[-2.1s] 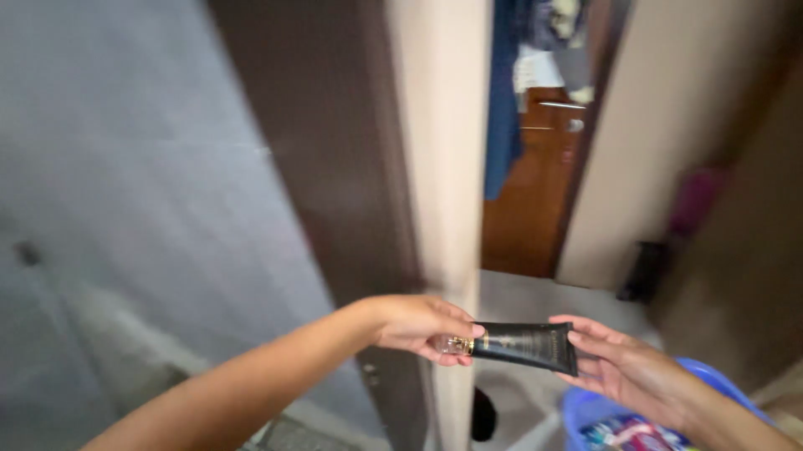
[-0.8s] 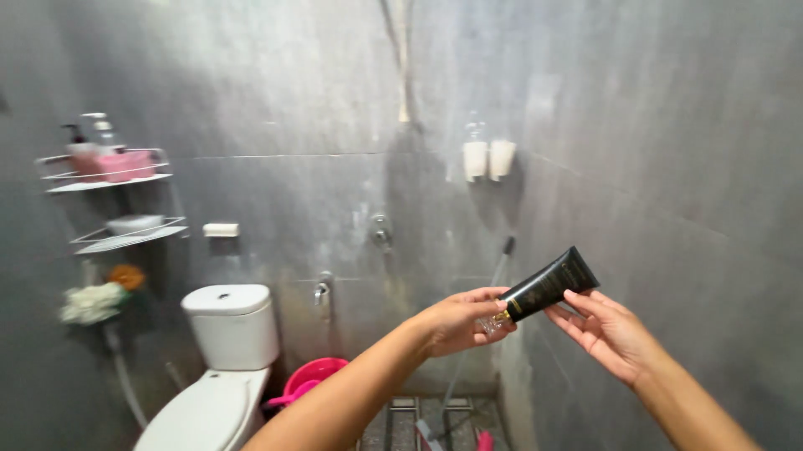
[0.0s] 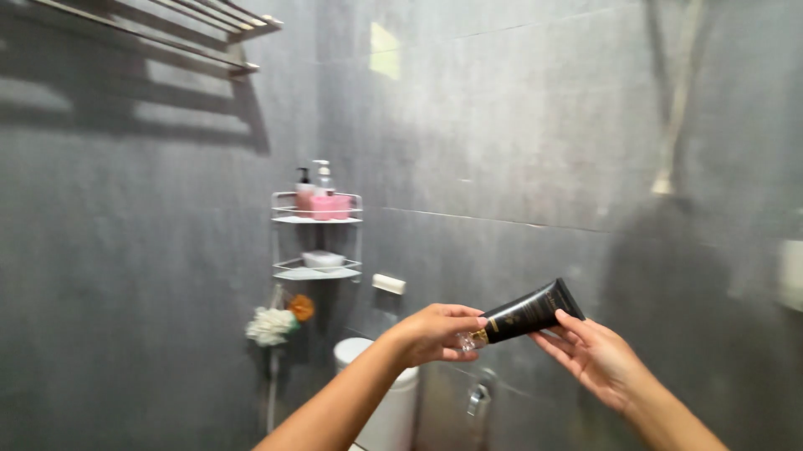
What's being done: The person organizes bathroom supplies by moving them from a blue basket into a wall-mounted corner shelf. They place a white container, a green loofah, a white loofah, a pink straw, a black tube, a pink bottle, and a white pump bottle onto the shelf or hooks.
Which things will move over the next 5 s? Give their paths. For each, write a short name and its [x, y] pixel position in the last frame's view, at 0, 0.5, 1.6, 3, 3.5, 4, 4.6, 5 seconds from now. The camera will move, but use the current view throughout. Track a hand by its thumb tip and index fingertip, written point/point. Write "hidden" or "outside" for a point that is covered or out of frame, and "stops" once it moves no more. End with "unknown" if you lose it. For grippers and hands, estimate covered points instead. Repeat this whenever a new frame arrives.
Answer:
black tube with clear cap: [523, 314] [390, 233] [299, 200] [312, 184] [305, 190] stops
left hand: [483, 320]/[486, 320] [362, 245]/[364, 235] [274, 207]/[282, 199] [309, 207]/[311, 198] [306, 211]/[309, 197] [302, 206]/[302, 197] stops
right hand: [562, 310]/[547, 314] [416, 230]/[409, 231] [318, 202]/[316, 201] [319, 177]/[320, 176] [311, 181]/[313, 176] [306, 185]/[310, 178] stops

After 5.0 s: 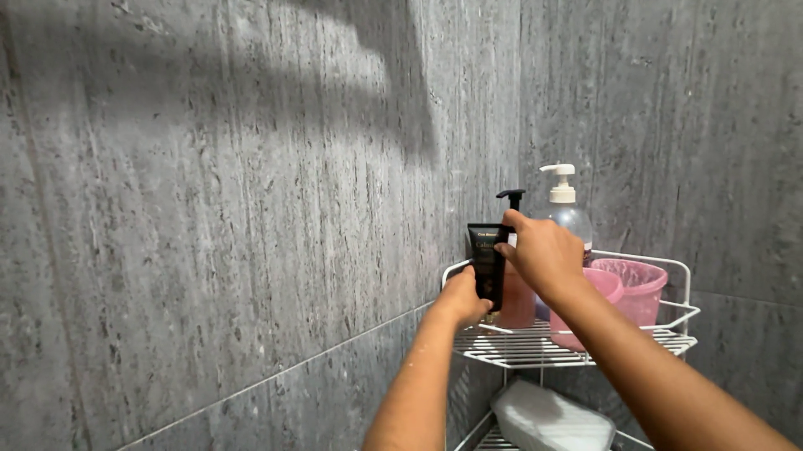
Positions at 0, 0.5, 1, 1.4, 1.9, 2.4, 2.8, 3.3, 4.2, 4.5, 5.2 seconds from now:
left hand: [490, 306]/[478, 279] [493, 307]/[478, 280] [489, 310]/[468, 267] [505, 335]/[525, 312] [737, 368]/[757, 313] unknown
right hand: [499, 246]/[511, 227] [500, 249]/[511, 227] [510, 253]/[519, 225] [578, 280]/[575, 221] outside unknown

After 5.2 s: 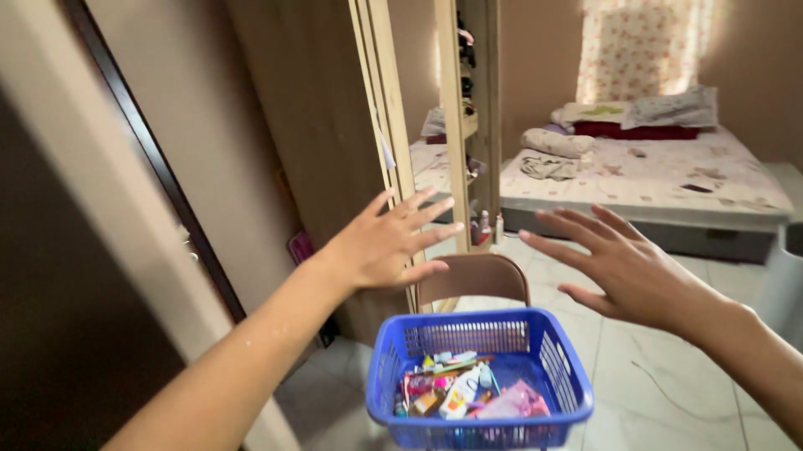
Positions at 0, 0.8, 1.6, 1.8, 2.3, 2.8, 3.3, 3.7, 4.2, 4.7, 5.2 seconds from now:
pink bottle with cartoon label: [423, 386] [423, 386] [423, 386] [423, 386] [423, 386] [431, 386] [432, 370] [432, 324] [428, 279] [373, 327] outside
left hand: [442, 272]/[456, 227] [441, 233]/[442, 206] [455, 341]/[451, 327] [456, 365]/[449, 351] [432, 398]/[422, 376] [415, 405]/[423, 375] [431, 395]/[427, 368] [427, 348]/[423, 318] [429, 306]/[411, 276] [390, 365]/[350, 323] outside
right hand: [558, 291]/[520, 231] [516, 239]/[492, 203] [500, 334]/[476, 311] [491, 359]/[466, 337] [466, 395]/[444, 375] [456, 399]/[444, 387] [448, 368]/[444, 363] [447, 315]/[447, 315] [439, 263]/[433, 265] [392, 298]/[374, 300] outside

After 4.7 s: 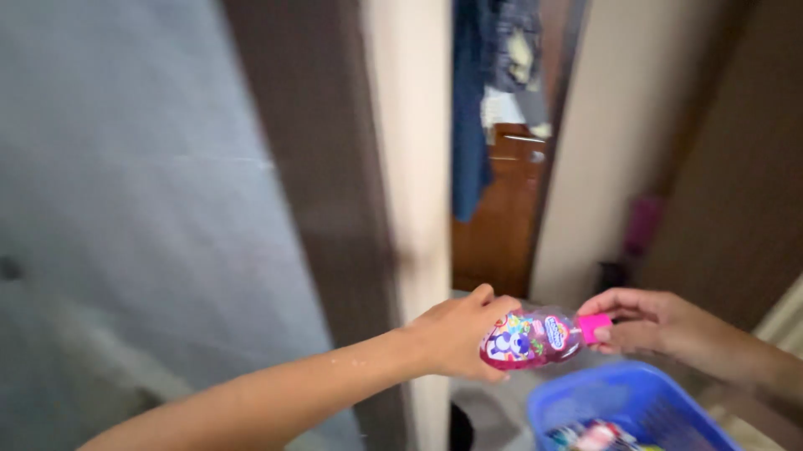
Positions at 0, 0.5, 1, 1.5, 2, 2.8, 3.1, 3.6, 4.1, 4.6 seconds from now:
pink bottle with cartoon label: [540, 338] [188, 295] outside outside outside hidden hidden hidden hidden hidden
left hand: [499, 384]/[514, 310] [146, 349]/[153, 275] outside outside unknown
right hand: [598, 341]/[581, 320] [250, 266]/[245, 262] [53, 217]/[44, 217] outside outside unknown

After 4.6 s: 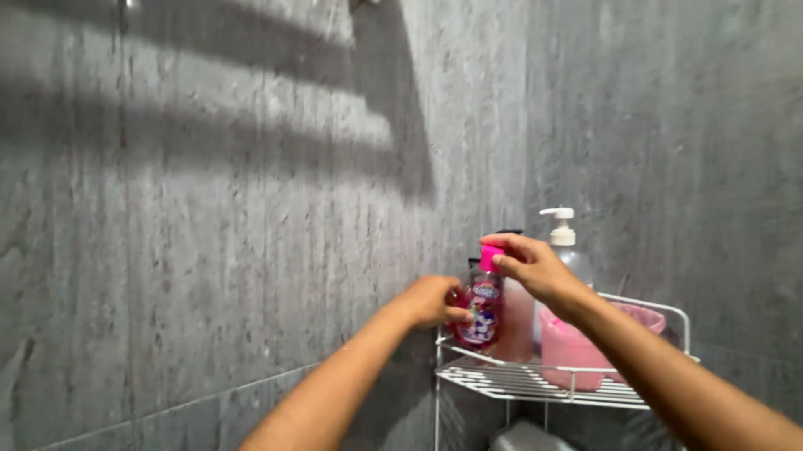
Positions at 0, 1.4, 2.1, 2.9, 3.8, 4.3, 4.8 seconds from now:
pink bottle with cartoon label: [481, 307] [481, 334] hidden hidden hidden hidden hidden
left hand: [469, 320]/[464, 300] [630, 429]/[688, 398] unknown
right hand: [494, 258]/[483, 243] outside unknown

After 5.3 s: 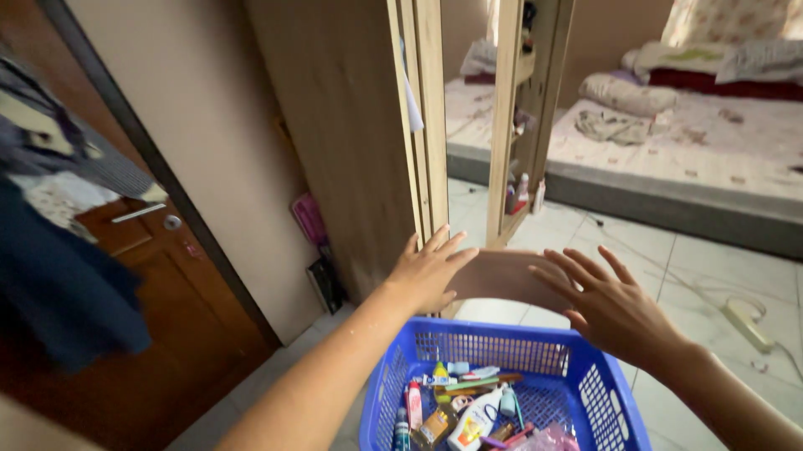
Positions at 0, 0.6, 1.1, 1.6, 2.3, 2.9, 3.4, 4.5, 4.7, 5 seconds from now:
white Marina pump bottle: [477, 421] [477, 421] [477, 421] [484, 421] [478, 414] [464, 355] [408, 279] hidden hidden hidden
left hand: [452, 297]/[473, 248] [472, 373]/[482, 341] [474, 436]/[470, 409] outside/[466, 412] [457, 438]/[451, 418] [450, 397]/[445, 375] [379, 311]/[366, 299] unknown
right hand: [567, 316]/[529, 261] [537, 374]/[508, 344] [514, 421]/[497, 397] [494, 413]/[497, 416] [513, 390]/[507, 395] [488, 307]/[479, 316] [446, 223]/[434, 235] unknown

